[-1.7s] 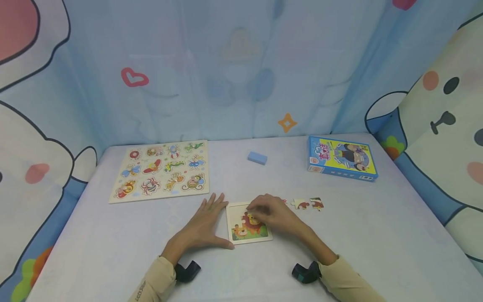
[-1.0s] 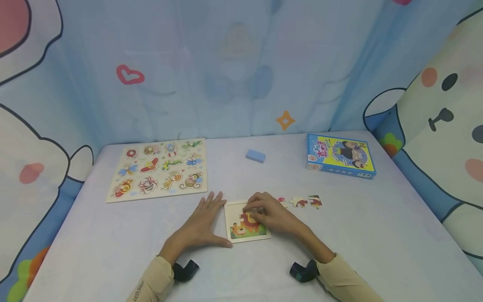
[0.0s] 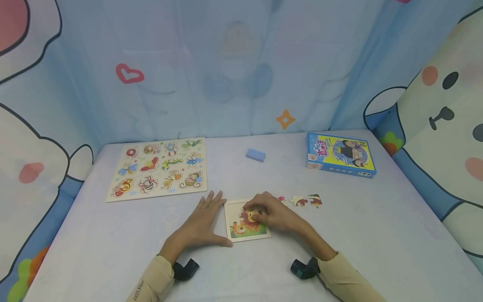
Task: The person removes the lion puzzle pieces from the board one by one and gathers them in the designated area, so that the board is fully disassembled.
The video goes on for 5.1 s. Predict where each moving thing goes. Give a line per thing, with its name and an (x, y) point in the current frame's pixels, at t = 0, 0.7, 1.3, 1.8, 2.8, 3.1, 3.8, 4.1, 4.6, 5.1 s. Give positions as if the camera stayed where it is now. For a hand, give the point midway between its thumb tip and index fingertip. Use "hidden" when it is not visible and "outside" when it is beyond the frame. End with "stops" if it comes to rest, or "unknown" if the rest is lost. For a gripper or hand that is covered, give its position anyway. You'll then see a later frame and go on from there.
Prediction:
red lion mane puzzle piece: (246, 217) (246, 218) (246, 218) (247, 216) (246, 217) (246, 216) (246, 216) (247, 215) (247, 215) (252, 209)

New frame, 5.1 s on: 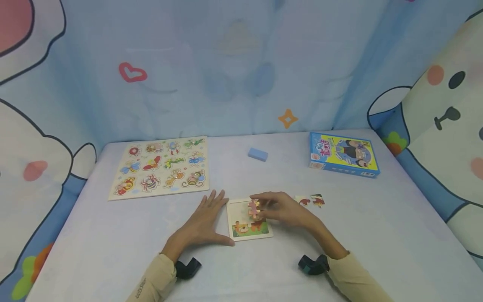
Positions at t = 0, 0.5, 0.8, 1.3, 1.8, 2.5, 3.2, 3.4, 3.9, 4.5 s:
red lion mane puzzle piece: (254, 208) (277, 206) (295, 208) (308, 215) stops
right hand: (266, 206) (289, 203) (304, 205) (318, 211) (318, 211) (319, 211) (290, 203) (276, 210) (270, 216) (269, 217)

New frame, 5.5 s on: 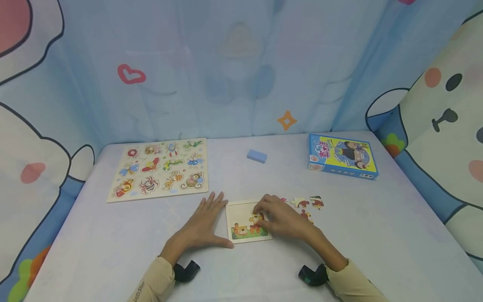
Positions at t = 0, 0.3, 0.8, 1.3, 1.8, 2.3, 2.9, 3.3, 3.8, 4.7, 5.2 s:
yellow lion face puzzle piece: (257, 219) (257, 219) (257, 218) (256, 218) (256, 217) (262, 211) (297, 206) (318, 212) (324, 216) stops
right hand: (268, 217) (269, 217) (269, 216) (268, 216) (268, 213) (276, 206) (308, 202) (329, 207) (338, 210) (336, 210) (331, 207)

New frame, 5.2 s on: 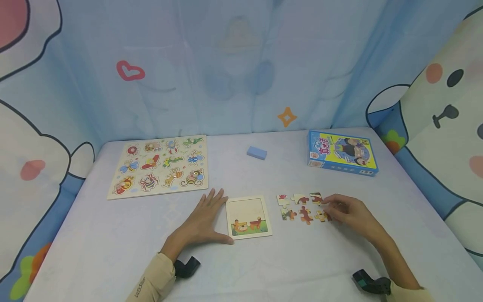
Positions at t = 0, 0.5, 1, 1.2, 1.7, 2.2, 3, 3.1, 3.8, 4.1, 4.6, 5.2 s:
orange lion cub corner puzzle piece: (239, 227) (239, 227) (239, 227) (239, 227) (239, 227) (239, 226) (239, 227) (239, 227) (238, 226) (238, 226) (242, 222) (257, 226)
right hand: (330, 204) (267, 211) (255, 219) (254, 221) (254, 221) (254, 221) (253, 221) (252, 220) (252, 219) (252, 219) (256, 215) (268, 218)

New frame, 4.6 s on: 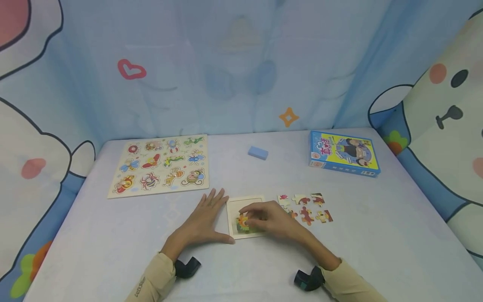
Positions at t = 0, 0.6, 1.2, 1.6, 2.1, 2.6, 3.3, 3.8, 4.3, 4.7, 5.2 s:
orange lion cub corner puzzle piece: (243, 222) (257, 226) (280, 227) (291, 232) (295, 234) (295, 232) (295, 231) (295, 232) (295, 235) (295, 235) hidden
right hand: (257, 215) (269, 219) (291, 221) (301, 225) (306, 227) (306, 224) (306, 225) (308, 226) (299, 219) (272, 216) (266, 221)

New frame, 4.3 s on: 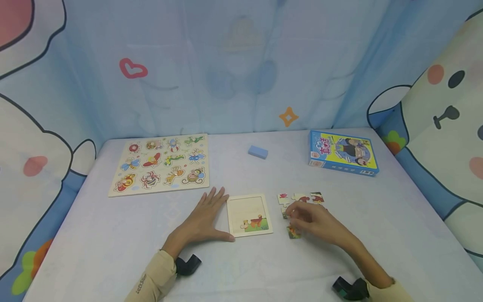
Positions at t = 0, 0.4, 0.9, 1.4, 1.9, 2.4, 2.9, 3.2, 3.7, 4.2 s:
right hand: (299, 217) (272, 214) (266, 219) stops

